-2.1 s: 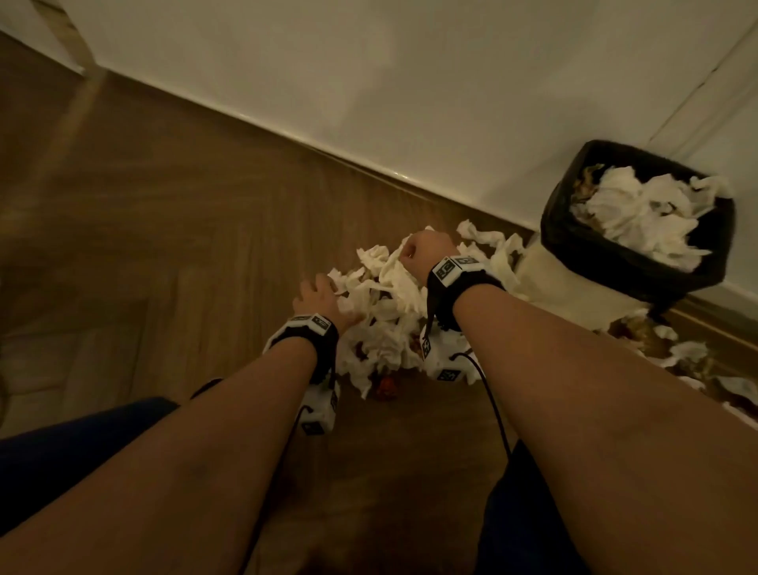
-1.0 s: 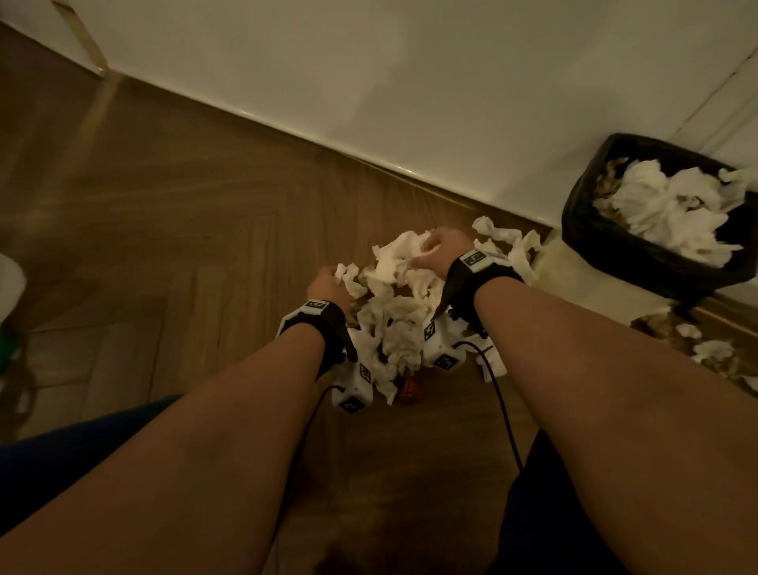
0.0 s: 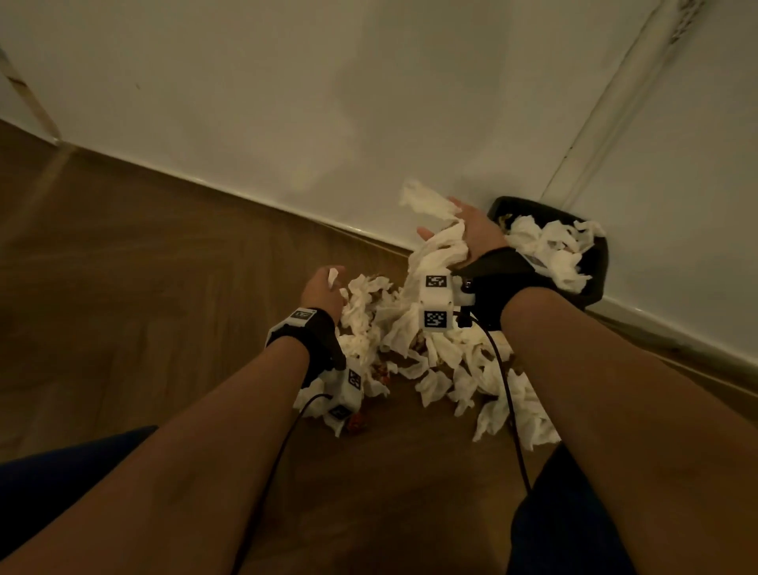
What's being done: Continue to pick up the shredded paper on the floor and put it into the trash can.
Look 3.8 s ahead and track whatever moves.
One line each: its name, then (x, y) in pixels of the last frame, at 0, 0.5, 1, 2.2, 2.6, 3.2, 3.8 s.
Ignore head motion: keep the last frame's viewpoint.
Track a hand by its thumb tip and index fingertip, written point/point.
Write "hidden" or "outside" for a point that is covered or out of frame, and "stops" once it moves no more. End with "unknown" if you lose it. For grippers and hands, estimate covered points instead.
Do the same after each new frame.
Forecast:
bunch of long white paper strips: (436, 237) (554, 191) (587, 190) (545, 246) (537, 245) hidden hidden
small white paper scrap: (333, 276) (433, 214) (525, 213) hidden hidden hidden hidden
left hand: (333, 279)/(343, 269) (411, 235)/(426, 207) (523, 219)/(523, 198) unknown
right hand: (451, 206)/(440, 209) (595, 167)/(595, 156) (621, 200)/(644, 169) (542, 270)/(542, 273) (538, 283)/(551, 257) (575, 219)/(584, 204) (490, 354)/(489, 347)

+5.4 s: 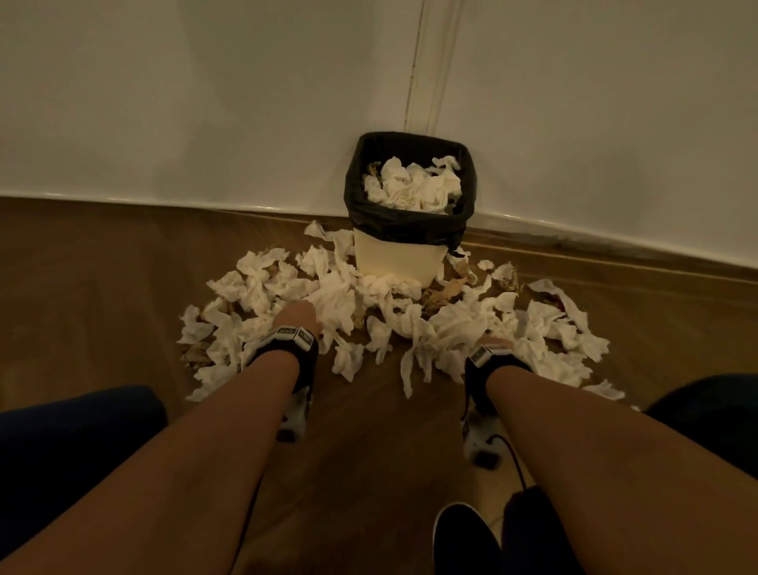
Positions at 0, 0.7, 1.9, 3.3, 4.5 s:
crumpled white paper wad: (464, 330) (499, 352) (481, 312) (500, 219) (421, 185)
small white paper scrap: hidden (350, 294) (367, 284) (375, 206) (401, 188)
left hand: (316, 317)/(306, 313) (349, 296)/(346, 311) (374, 284)/(362, 305) (373, 199)/(369, 198) (398, 195)/(398, 195)
right hand: (468, 352)/(482, 335) (472, 381)/(487, 366) (525, 283)/(504, 298) (520, 151)/(506, 179) (434, 189)/(425, 189)

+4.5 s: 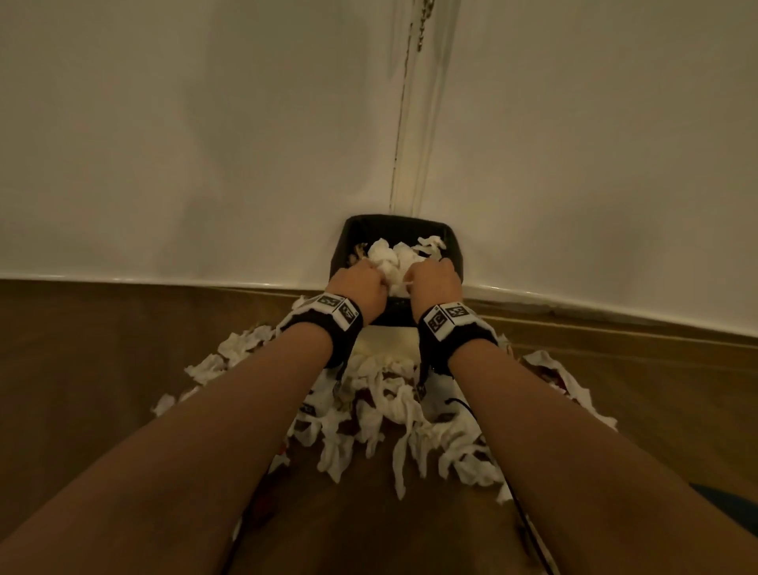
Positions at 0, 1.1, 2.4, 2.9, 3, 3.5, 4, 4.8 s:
bunch of white paper shreds: hidden hidden (235, 432) (247, 422) (251, 414) (304, 359) (396, 283) (415, 261)
left hand: (382, 280)/(383, 278) (287, 298)/(299, 292) (191, 474)/(167, 464) (174, 477)/(176, 462) (173, 468)/(180, 454) (226, 385)/(228, 389) (323, 283)/(345, 312) (373, 248)/(372, 237)
right hand: (418, 273)/(410, 272) (336, 278)/(343, 283) (238, 461)/(226, 442) (243, 413)/(243, 407) (253, 402)/(247, 397) (305, 341)/(318, 327) (425, 254)/(397, 264) (449, 237)/(433, 234)

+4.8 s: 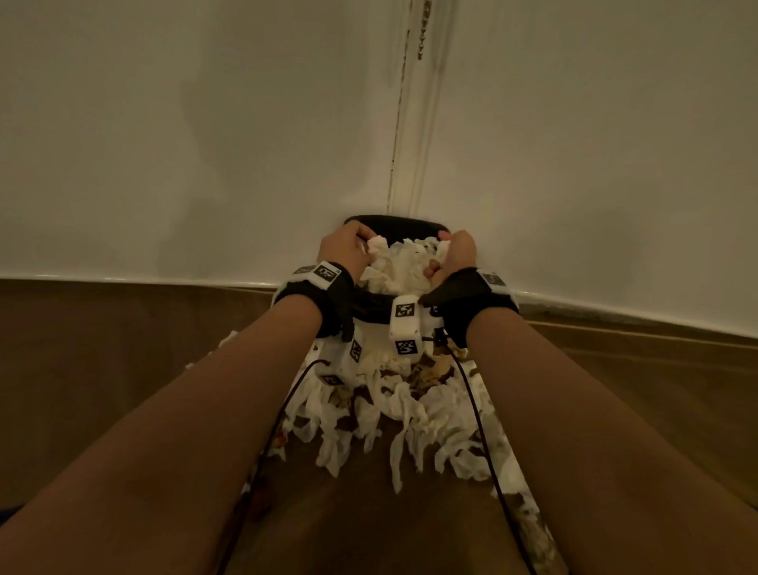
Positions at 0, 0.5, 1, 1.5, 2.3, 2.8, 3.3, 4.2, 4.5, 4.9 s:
bunch of white paper shreds: (412, 261) (397, 260) (394, 256) (385, 269) hidden hidden hidden hidden hidden hidden
pointed white paper wad: hidden hidden hidden hidden (300, 374) (293, 367) (307, 343) (350, 220) (378, 227) (383, 231)
small white paper wad: hidden hidden hidden hidden hidden (377, 383) (375, 367) (439, 232) (429, 234) hidden
left hand: (372, 248)/(370, 237) (386, 278)/(381, 269) (381, 278)/(381, 260) (322, 296)/(335, 286) (313, 402)/(318, 388) (314, 391)/(318, 386) (308, 365)/(310, 355) (346, 236)/(337, 233) (357, 239)/(358, 238) unknown
right hand: (445, 237)/(430, 234) (387, 274)/(406, 248) (388, 273)/(394, 272) (371, 285)/(380, 306) (351, 420)/(363, 397) (364, 408)/(371, 415) (360, 385)/(363, 383) (429, 254)/(427, 233) (435, 238)/(437, 234) (401, 243)/(403, 244)

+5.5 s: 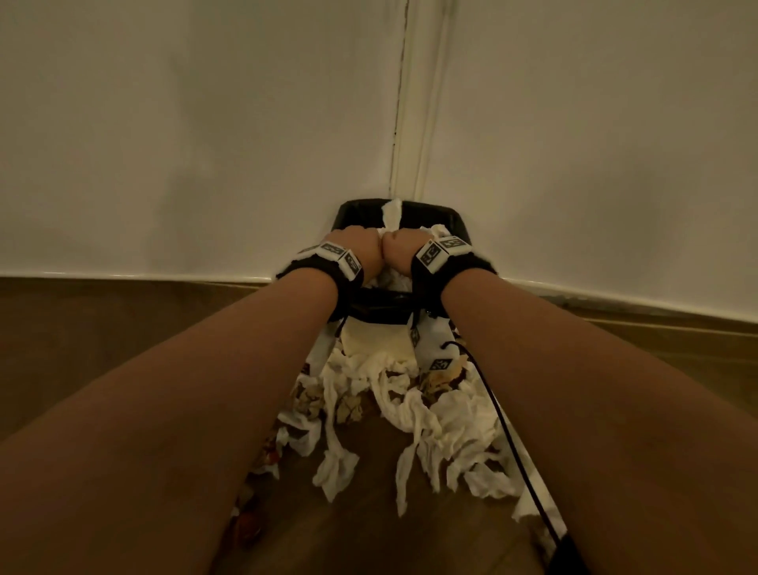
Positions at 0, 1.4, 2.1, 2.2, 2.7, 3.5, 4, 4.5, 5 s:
pointed white paper wad: (391, 221) (374, 236) (374, 236) (374, 236) (374, 236) hidden hidden hidden hidden
torn white paper piece: hidden (284, 415) (288, 410) (282, 399) (244, 304) (394, 205) (396, 212) (396, 221) (386, 224)
crumpled brown and red scrap: hidden hidden (340, 414) (341, 408) (382, 347) (466, 221) (427, 238) (415, 240) (418, 240)
left hand: (375, 255)/(366, 247) (284, 464)/(280, 435) (278, 424)/(283, 412) (269, 411)/(282, 401) (256, 297)/(272, 315) (393, 199)/(385, 201) (409, 237)/(403, 231) (385, 204)/(383, 213) (275, 314)/(275, 339)
right hand: (391, 239)/(394, 244) (337, 410)/(342, 398) (330, 422)/(340, 436) (332, 422)/(337, 438) (340, 335)/(338, 349) (467, 213)/(457, 218) (437, 225)/(442, 234) (432, 228)/(437, 239) (319, 273)/(332, 295)

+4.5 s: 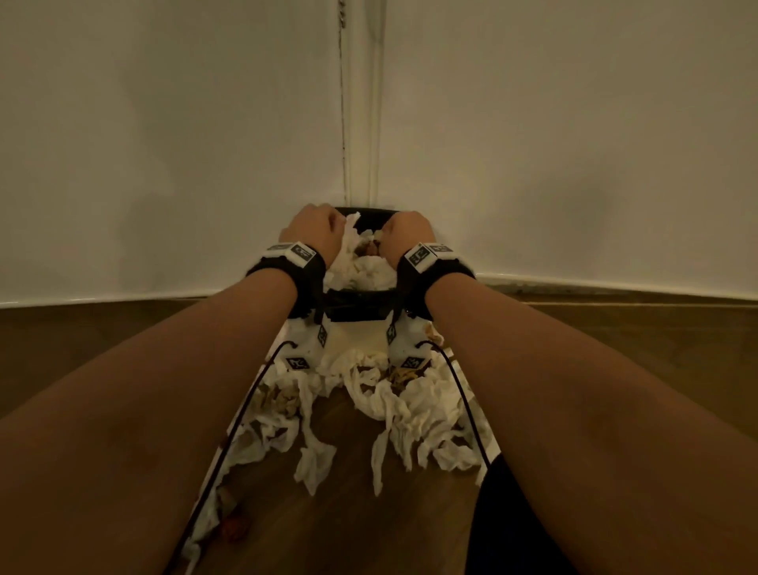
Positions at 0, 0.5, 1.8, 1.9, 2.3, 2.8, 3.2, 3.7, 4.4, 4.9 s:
crumpled brown paper scrap: hidden hidden (275, 411) (276, 407) (275, 398) (288, 354) (323, 284) (418, 221) (377, 240) hidden
small white paper shred: hidden hidden (215, 367) (223, 364) (227, 363) (215, 351) (257, 264) (342, 222) (350, 227) (351, 246)
left hand: (337, 214)/(337, 222) (242, 321)/(244, 344) (226, 394)/(231, 374) (240, 396)/(244, 373) (232, 391)/(246, 383) (201, 364)/(221, 349) (251, 278)/(256, 260) (316, 216)/(313, 225) (353, 240)/(343, 242) (347, 261)/(338, 255)
right hand: (381, 232)/(388, 242) (278, 281)/(292, 299) (267, 417)/(283, 389) (266, 418)/(284, 392) (275, 393)/(267, 391) (288, 363)/(286, 340) (324, 282)/(313, 251) (411, 224)/(411, 209) (379, 229)/(376, 231) (349, 272)/(365, 253)

